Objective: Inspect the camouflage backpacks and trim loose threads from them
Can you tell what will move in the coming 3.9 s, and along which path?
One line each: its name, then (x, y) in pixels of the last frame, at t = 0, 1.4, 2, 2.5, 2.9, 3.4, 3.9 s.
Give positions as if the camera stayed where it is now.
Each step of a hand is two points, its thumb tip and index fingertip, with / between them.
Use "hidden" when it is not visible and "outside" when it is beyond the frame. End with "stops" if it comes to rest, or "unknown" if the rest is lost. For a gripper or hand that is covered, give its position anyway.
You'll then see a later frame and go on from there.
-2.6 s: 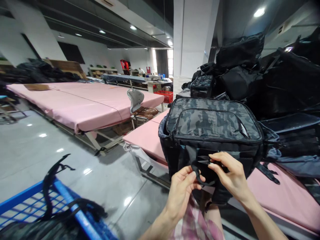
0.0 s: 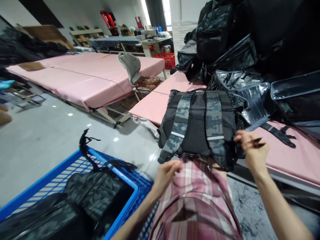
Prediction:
small black thread snips: (255, 143) (218, 167) (212, 166) (215, 164) (210, 163) (211, 162) (206, 163)
left hand: (180, 162)/(182, 166) (210, 172)/(210, 163) (181, 162)/(180, 156) unknown
right hand: (243, 133)/(236, 134) (218, 166)/(216, 165) (214, 165)/(204, 163) (213, 164)/(209, 163) (212, 165)/(206, 163) (211, 163)/(205, 161) (210, 163)/(201, 161)

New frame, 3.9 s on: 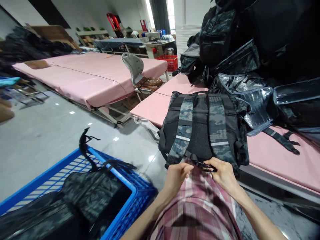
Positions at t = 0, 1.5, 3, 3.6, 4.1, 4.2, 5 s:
small black thread snips: (207, 167) (213, 160) (240, 161) (223, 166) (198, 167) stops
left hand: (194, 164)/(194, 170) (203, 160)/(202, 154) (163, 139)/(161, 132) (190, 161)/(186, 163) (185, 159)/(183, 163) stops
right hand: (212, 167)/(202, 164) (205, 160)/(203, 152) (234, 161)/(235, 156) (221, 170)/(225, 160) (202, 171)/(201, 167) stops

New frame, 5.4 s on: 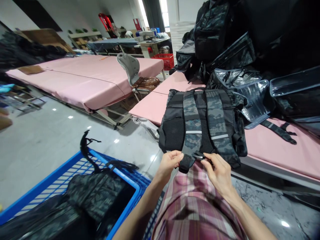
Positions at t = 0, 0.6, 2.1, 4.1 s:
camouflage backpack: (202, 125) (202, 125) (205, 127) (197, 148)
small black thread snips: (201, 157) (226, 159) hidden (233, 156)
left hand: (185, 155)/(185, 158) (183, 156)/(182, 154) (190, 149)/(191, 146) unknown
right hand: (203, 160)/(202, 157) (229, 160)/(227, 157) (210, 159)/(207, 159) (232, 153)/(228, 145)

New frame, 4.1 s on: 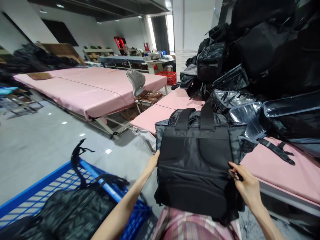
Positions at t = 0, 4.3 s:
camouflage backpack: (199, 163) (232, 167)
small black thread snips: (235, 175) (249, 146)
right hand: (234, 170)/(230, 162) (258, 150)/(257, 147)

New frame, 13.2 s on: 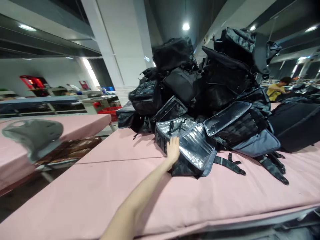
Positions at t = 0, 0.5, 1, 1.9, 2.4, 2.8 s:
small black thread snips: hidden hidden hidden outside (185, 239) outside
open camouflage backpack with silver lining: (184, 145) (185, 152) (164, 218) outside outside outside
left hand: (177, 147)/(178, 140) (171, 157)/(167, 158) outside outside outside outside

